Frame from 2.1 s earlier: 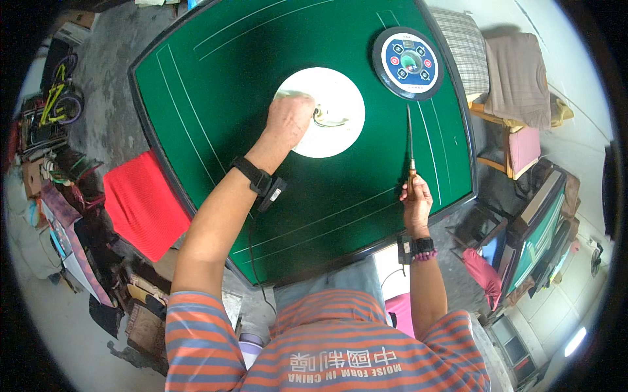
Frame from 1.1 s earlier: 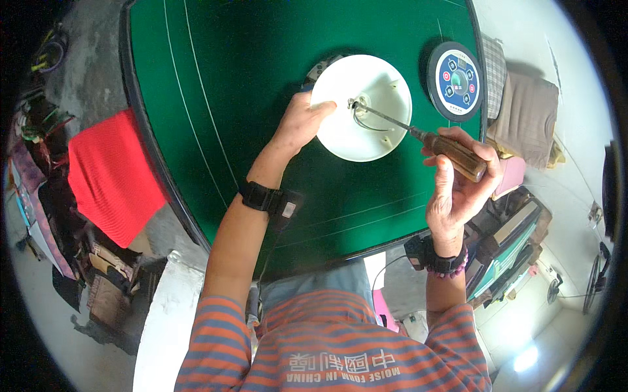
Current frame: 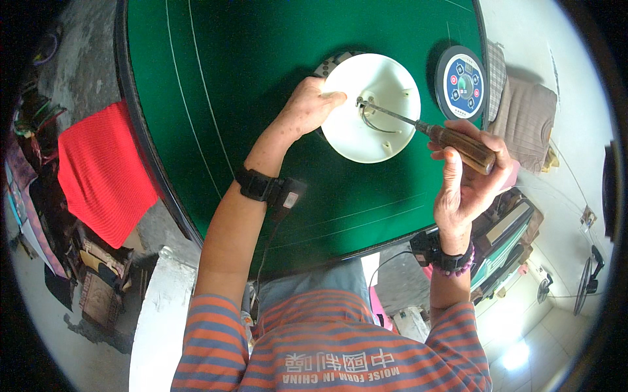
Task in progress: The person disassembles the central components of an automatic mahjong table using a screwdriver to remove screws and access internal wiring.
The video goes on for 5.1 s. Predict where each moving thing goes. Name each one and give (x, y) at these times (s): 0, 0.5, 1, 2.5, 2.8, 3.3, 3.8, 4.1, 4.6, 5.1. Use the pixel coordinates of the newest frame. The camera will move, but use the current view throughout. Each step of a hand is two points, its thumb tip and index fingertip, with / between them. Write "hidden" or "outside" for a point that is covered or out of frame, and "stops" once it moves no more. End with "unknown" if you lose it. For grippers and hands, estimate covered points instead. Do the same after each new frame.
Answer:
wooden-handled screwdriver: (426, 128) (427, 128) (422, 117) (412, 110) (411, 112) (414, 106) (414, 102) (418, 102) (421, 106) (425, 101)
right hand: (444, 153)/(482, 133) (445, 151)/(485, 133) (440, 135)/(469, 110) (441, 118)/(444, 87) (442, 124)/(443, 93) (441, 112)/(440, 77) (438, 100)/(442, 73) (448, 107)/(444, 72) (449, 108)/(442, 75) (449, 120)/(446, 81)

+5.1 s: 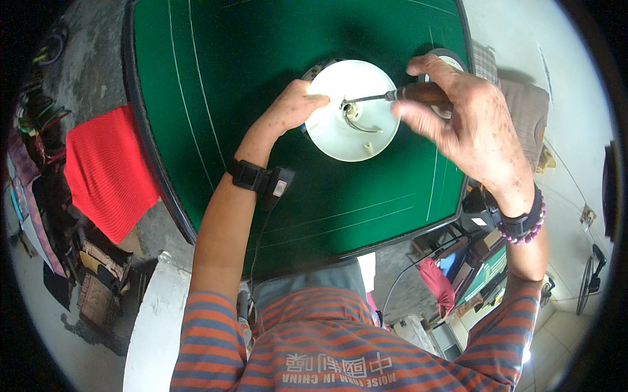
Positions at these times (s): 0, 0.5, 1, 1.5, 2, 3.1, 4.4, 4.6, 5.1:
wooden-handled screwdriver: (394, 95) (387, 96) (390, 98) (391, 99) (406, 99) (428, 165) (409, 163) stops
left hand: (327, 100)/(324, 98) (327, 99)/(322, 98) (327, 99)/(322, 97) (337, 96)/(339, 75) (339, 100)/(335, 100) (319, 97)/(317, 97) (318, 97)/(316, 92) stops
right hand: (419, 112)/(411, 74) (418, 109)/(408, 73) (423, 109)/(417, 75) (414, 107)/(404, 74) (421, 110)/(424, 81) (440, 189)/(438, 185) (417, 181)/(406, 178) stops

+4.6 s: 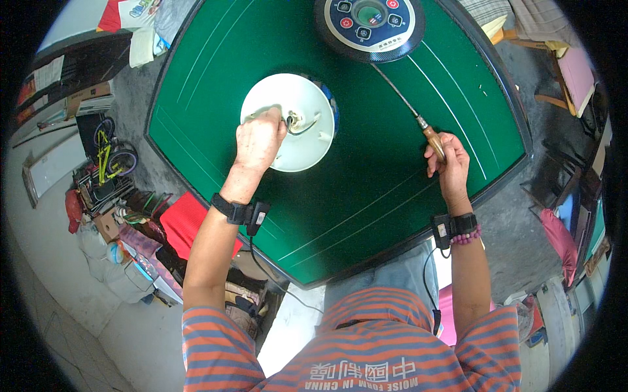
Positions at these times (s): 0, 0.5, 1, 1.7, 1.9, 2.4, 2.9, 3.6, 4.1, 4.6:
wooden-handled screwdriver: (419, 120) (422, 119) (428, 113) (406, 130) stops
small metal screw with washer: hidden hidden (269, 154) (283, 230) (279, 253) (279, 290) (274, 317) (273, 339) (270, 357) (269, 358)
left hand: (281, 122)/(276, 119) (278, 124)/(275, 119) (265, 159)/(267, 147) (279, 233)/(282, 224) (278, 254)/(274, 247) (280, 290)/(269, 285) (274, 309)/(260, 311) (270, 328)/(265, 330) (267, 347)/(254, 354) (269, 348)/(254, 354)
right hand: (447, 135)/(434, 137) (448, 135)/(435, 138) (446, 135)/(444, 129) (300, 244)/(284, 234) (293, 263)/(282, 257) (287, 294)/(277, 288) (278, 320)/(268, 312) (276, 343)/(268, 343) (276, 357)/(268, 352) (272, 360)/(267, 356)

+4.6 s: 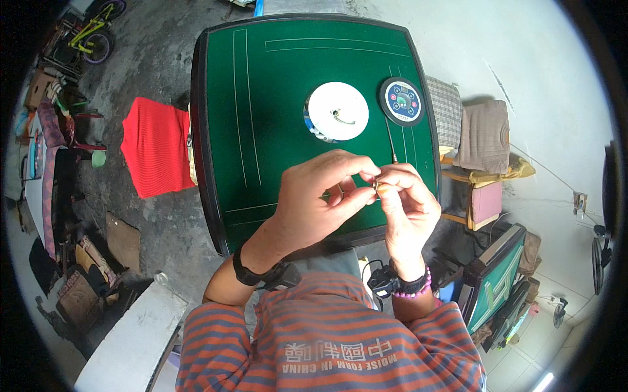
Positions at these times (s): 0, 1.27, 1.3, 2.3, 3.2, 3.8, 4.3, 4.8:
small metal screw with washer: (376, 184) (385, 182) (385, 182) (381, 183) (387, 198) hidden hidden (381, 106)
left hand: (364, 186)/(370, 175) (369, 186)/(372, 175) (366, 185)/(370, 175) (375, 189)/(379, 177) (380, 204)/(386, 191) (312, 139)/(305, 134) (310, 122)/(312, 120) (313, 131)/(317, 129)
right hand: (377, 187)/(378, 180) (391, 184)/(380, 177) (391, 184)/(379, 176) (384, 193)/(384, 181) (388, 202)/(386, 192) (425, 203)/(425, 205) (403, 178)/(408, 171) (355, 139)/(361, 126)

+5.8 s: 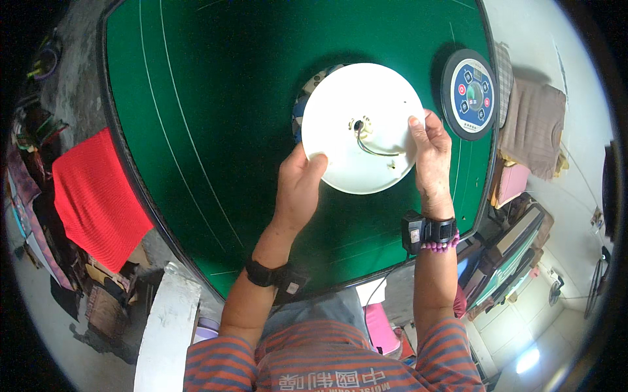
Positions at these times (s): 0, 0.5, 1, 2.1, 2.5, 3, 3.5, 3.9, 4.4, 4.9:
wooden-handled screwdriver: (444, 185) (444, 185) (448, 192) (454, 178) (443, 176) (435, 171) (432, 169) (440, 184) (437, 155) (430, 177)
left hand: (322, 153)/(329, 138) (320, 143)/(327, 132) (332, 143)/(323, 127) (328, 137)/(325, 127) (330, 137)/(325, 126) (330, 133)/(326, 122) stops
right hand: (413, 119)/(406, 114) (427, 202)/(441, 187) (445, 206)/(450, 198) (479, 183)/(498, 168) (468, 170)/(492, 151) (460, 153)/(473, 127) (462, 141)/(467, 107) (463, 147)/(472, 101) (467, 132)/(470, 84) (465, 145)/(463, 99)

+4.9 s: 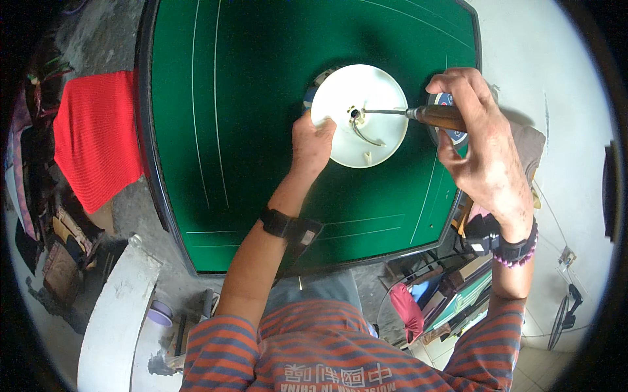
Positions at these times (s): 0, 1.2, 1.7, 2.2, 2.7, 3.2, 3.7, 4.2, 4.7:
white plastic bowl-shaped housing: (359, 116) (358, 116) (359, 117) (361, 115) (368, 169) (302, 203) (228, 188) (232, 189) (250, 172)
wooden-handled screwdriver: (414, 114) (424, 112) (425, 118) (431, 116) (446, 219) (378, 251) (306, 209) (350, 208) (359, 197)
left hand: (331, 119)/(328, 110) (328, 121)/(325, 110) (330, 121)/(326, 110) (331, 121)/(326, 108) (332, 177)/(330, 164) (270, 214)/(268, 201) (202, 204)/(199, 190) (204, 206)/(188, 186) (279, 183)/(274, 167)
right hand: (439, 122)/(440, 87) (456, 126)/(442, 81) (448, 128)/(444, 95) (457, 116)/(461, 90) (463, 243)/(472, 233) (385, 270)/(393, 259) (318, 223)/(318, 207) (357, 222)/(359, 208) (358, 147)/(364, 138)

